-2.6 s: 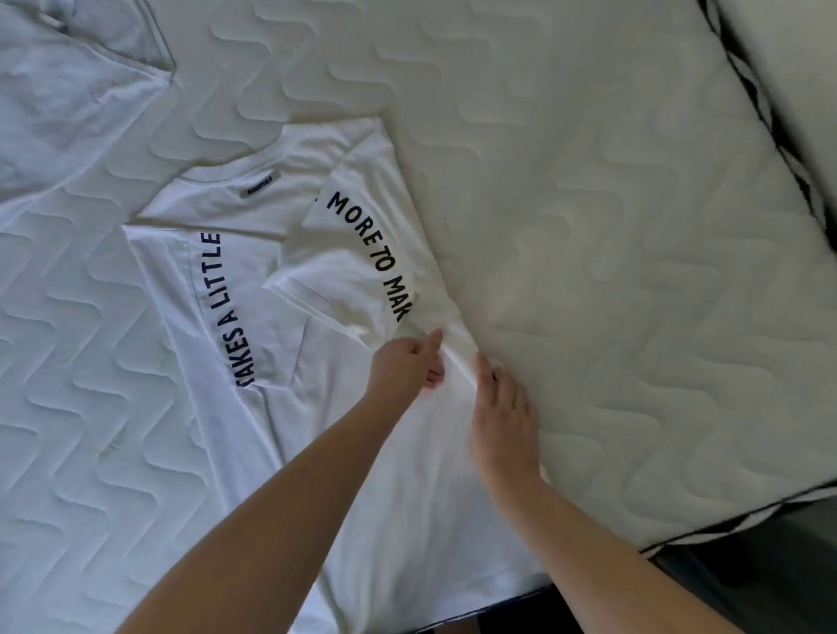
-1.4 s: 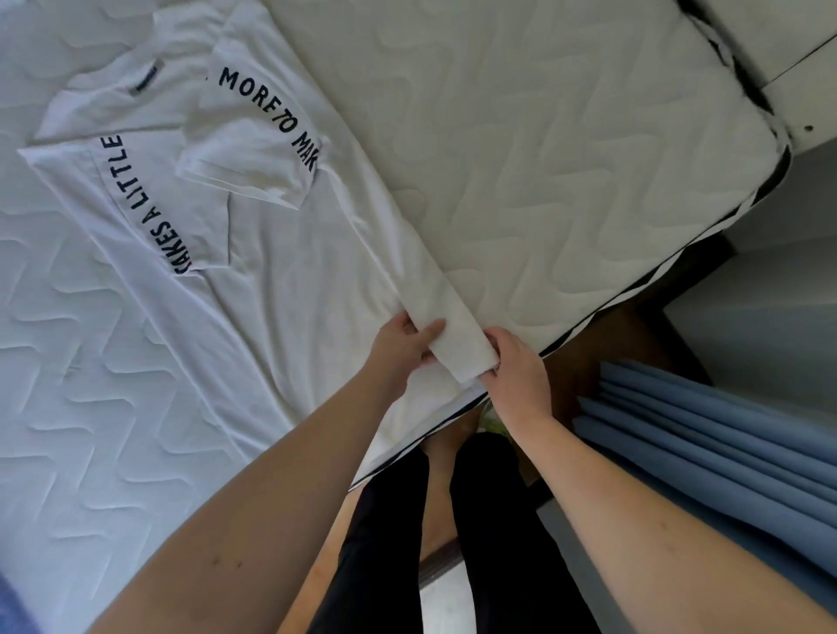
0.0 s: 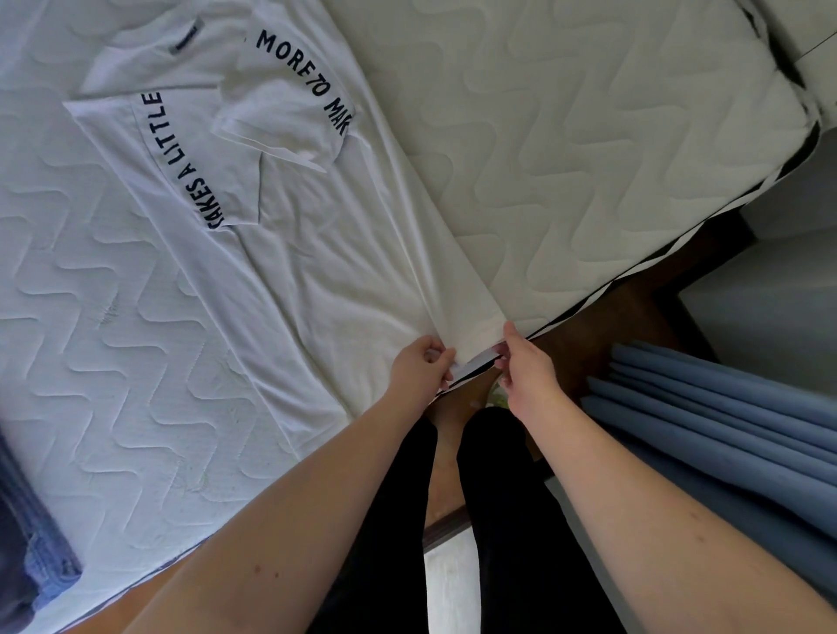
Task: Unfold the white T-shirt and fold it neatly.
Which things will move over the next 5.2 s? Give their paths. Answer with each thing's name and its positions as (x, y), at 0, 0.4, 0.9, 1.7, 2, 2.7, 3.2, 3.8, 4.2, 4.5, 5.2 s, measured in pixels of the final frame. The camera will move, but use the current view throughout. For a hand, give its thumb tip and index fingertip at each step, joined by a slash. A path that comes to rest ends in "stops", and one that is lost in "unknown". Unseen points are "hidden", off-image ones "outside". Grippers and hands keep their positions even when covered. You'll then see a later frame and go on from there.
white T-shirt with black lettering: (301, 216) (299, 211) (298, 214) (298, 211) (284, 206) (296, 196) (293, 189) (287, 190) (298, 190) (292, 189) (287, 172)
left hand: (449, 350)/(444, 358) (443, 350)/(434, 363) (450, 333)/(445, 345) (405, 282)/(397, 311) (283, 179)/(285, 191) (239, 135)/(236, 135) (260, 141)/(238, 126) (369, 188)/(349, 187) (285, 49)/(282, 53) outside outside
right hand: (504, 326)/(494, 341) (511, 333)/(509, 343) (492, 308)/(501, 316) (487, 309)/(488, 288) (425, 247)/(421, 222) (390, 165)/(400, 138) (367, 159)/(384, 122) (367, 112)/(376, 105) (350, 80)/(362, 81) (348, 78)/(358, 87) (351, 67)/(376, 82)

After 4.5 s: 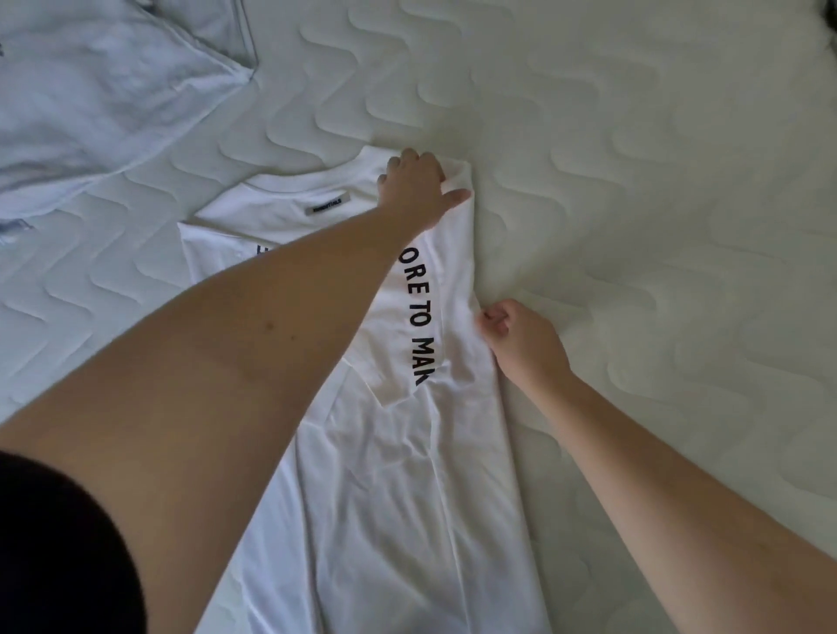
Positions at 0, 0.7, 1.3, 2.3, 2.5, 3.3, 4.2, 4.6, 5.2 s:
white T-shirt with black lettering: (373, 405) (374, 391) (373, 395) (367, 406) (365, 403) (359, 423) (361, 435) (368, 457) (358, 453)
left hand: (465, 190)/(436, 171) (463, 163)/(452, 162) (376, 268)/(376, 249) (332, 280)/(317, 251) (390, 318)/(388, 270) (441, 469)/(431, 454) outside outside outside
right hand: (479, 315)/(486, 317) (487, 305)/(509, 328) (476, 311)/(504, 307) (404, 396)/(395, 360) (418, 412)/(423, 362) (472, 571)/(468, 523) outside outside outside

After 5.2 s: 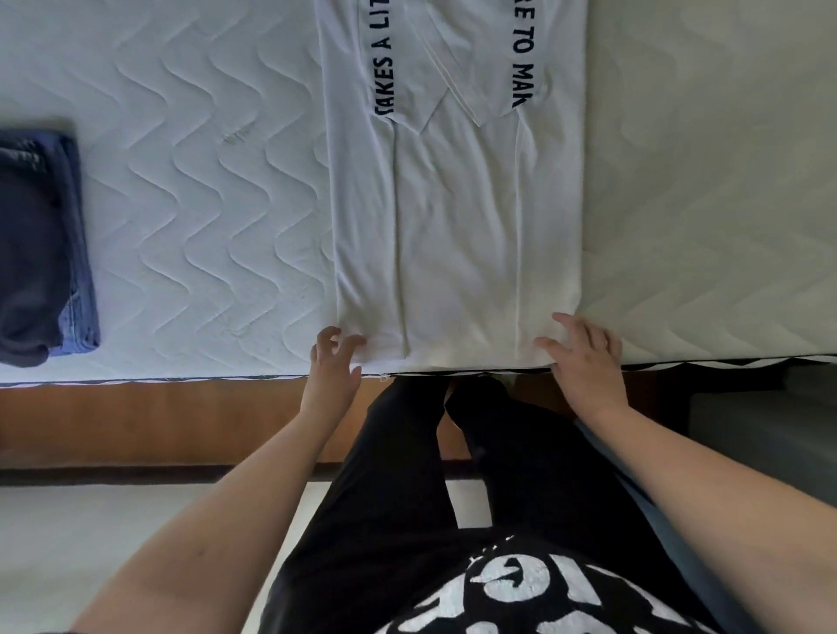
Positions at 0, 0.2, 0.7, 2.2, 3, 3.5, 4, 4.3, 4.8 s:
white T-shirt with black lettering: (455, 150) (455, 153) (454, 159) (455, 156) (454, 151) (454, 127) (460, 131) (469, 142) (466, 153)
left hand: (355, 371)/(361, 344) (339, 360)/(347, 350) (364, 372)/(378, 344) (324, 381)/(339, 366) (325, 362)/(352, 346) (339, 348)/(363, 325) (295, 358)/(329, 338) (309, 354)/(348, 324) (313, 386)/(341, 370)
right hand: (564, 371)/(545, 348) (565, 366)/(550, 349) (558, 370)/(545, 350) (553, 370)/(547, 352) (536, 343)/(541, 333) (541, 326)/(544, 312) (586, 350)/(563, 322) (602, 350)/(585, 321) (579, 391)/(562, 362)

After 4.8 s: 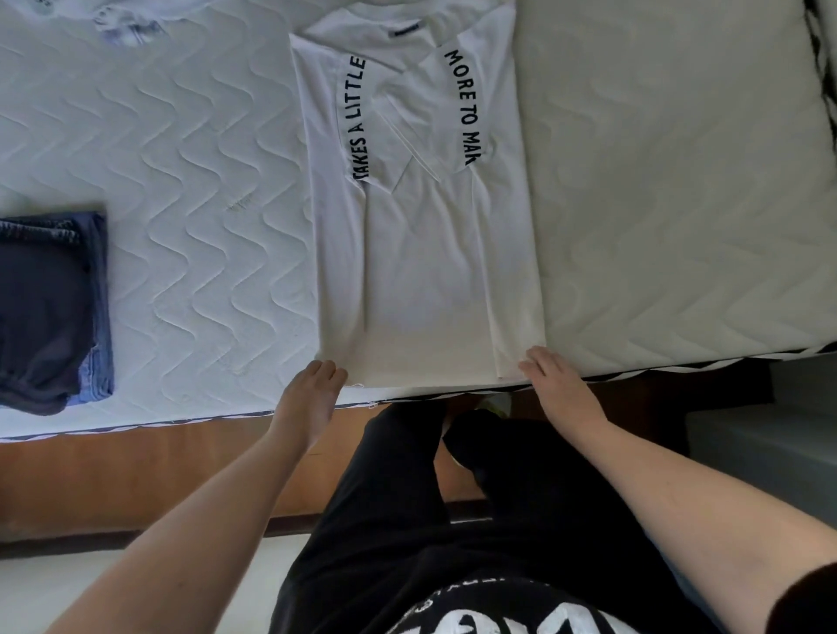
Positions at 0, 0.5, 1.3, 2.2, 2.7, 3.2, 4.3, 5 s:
white T-shirt with black lettering: (425, 203) (424, 201) (423, 211) (414, 207) (404, 143) (414, 155) (421, 170) outside
left hand: (304, 411)/(329, 396) (320, 398)/(332, 386) (293, 423)/(323, 404) (335, 340)/(339, 332) (321, 197)/(326, 183) (329, 107)/(318, 115) (335, 108)/(319, 97) outside
right hand: (551, 402)/(532, 377) (538, 365)/(522, 356) (567, 390)/(544, 383) (563, 338)/(547, 331) (537, 161)/(529, 162) (486, 71)/(487, 68) (477, 88)/(485, 65) outside

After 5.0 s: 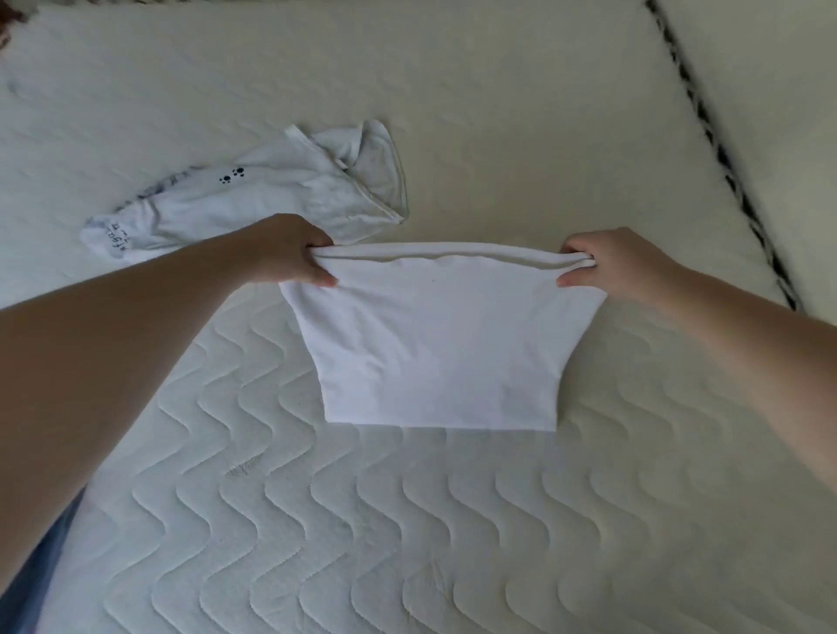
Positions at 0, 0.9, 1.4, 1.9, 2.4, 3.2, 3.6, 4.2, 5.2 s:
white T-shirt with black lettering: (445, 333) (447, 405) (447, 415) (446, 416) (447, 415) (446, 411) (446, 413) (450, 495) outside
left hand: (336, 284)/(330, 271) (333, 517)/(355, 498) (353, 538)/(349, 499) (336, 482)/(326, 486) (333, 487)/(334, 490) (345, 483)/(331, 485) (345, 485)/(338, 477) (304, 524)/(315, 512) outside
right hand: (556, 284)/(565, 270) (564, 506)/(549, 484) (567, 541)/(554, 501) (572, 478)/(576, 480) (571, 480)/(561, 485) (552, 463)/(568, 477) (548, 469)/(554, 473) (606, 496)/(597, 505) outside

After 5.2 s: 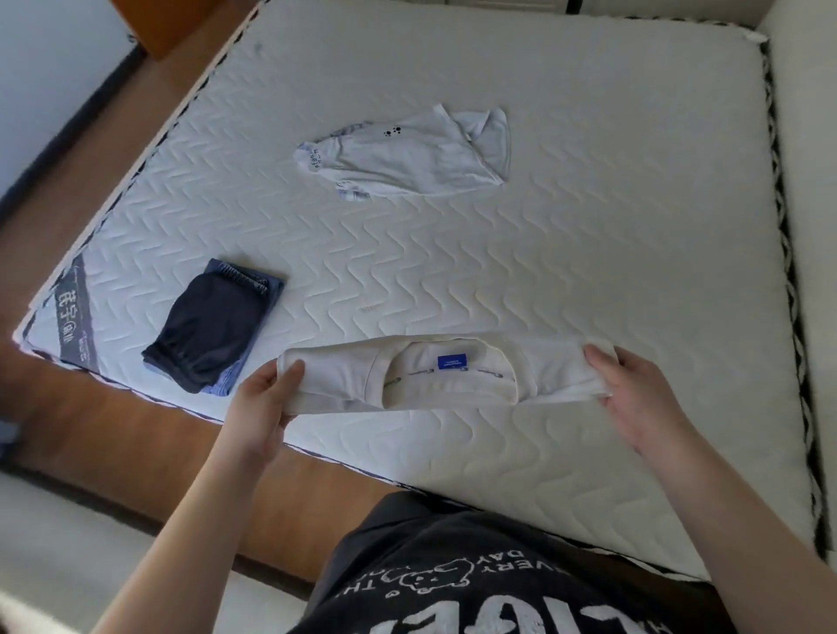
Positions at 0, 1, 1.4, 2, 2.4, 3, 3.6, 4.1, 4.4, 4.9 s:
white T-shirt with black lettering: (447, 373) (119, 436) outside outside outside outside (83, 294) (120, 299) (127, 298) (122, 293)
left hand: (301, 365)/(312, 366) outside outside outside outside outside (71, 355)/(75, 357) (118, 360)/(124, 369) (130, 361)/(126, 372) (103, 324)/(94, 315)
right hand: (584, 350)/(574, 357) (217, 339)/(223, 338) (87, 335)/(92, 338) outside/(16, 277) outside outside (153, 248)/(164, 251) (194, 252)/(197, 251) (208, 250)/(212, 251) (146, 276)/(143, 259)

